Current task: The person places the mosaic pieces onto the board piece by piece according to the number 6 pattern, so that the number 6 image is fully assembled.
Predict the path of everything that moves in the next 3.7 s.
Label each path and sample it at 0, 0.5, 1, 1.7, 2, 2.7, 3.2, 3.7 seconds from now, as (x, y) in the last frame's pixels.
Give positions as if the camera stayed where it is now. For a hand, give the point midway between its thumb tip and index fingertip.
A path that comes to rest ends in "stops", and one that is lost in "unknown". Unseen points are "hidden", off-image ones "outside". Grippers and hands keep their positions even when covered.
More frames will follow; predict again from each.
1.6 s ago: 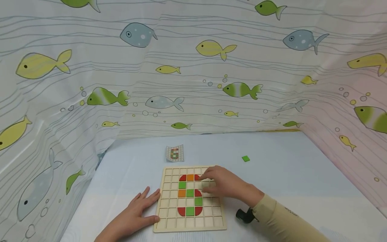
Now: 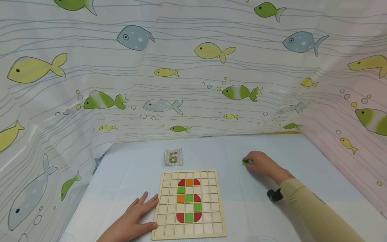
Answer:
green square mosaic tile: (245, 162) (241, 164) (224, 167) (201, 183) (193, 190) (181, 206) stops
right hand: (242, 164) (238, 165) (221, 170) (197, 185) (188, 193) (175, 209) (174, 211) (178, 206)

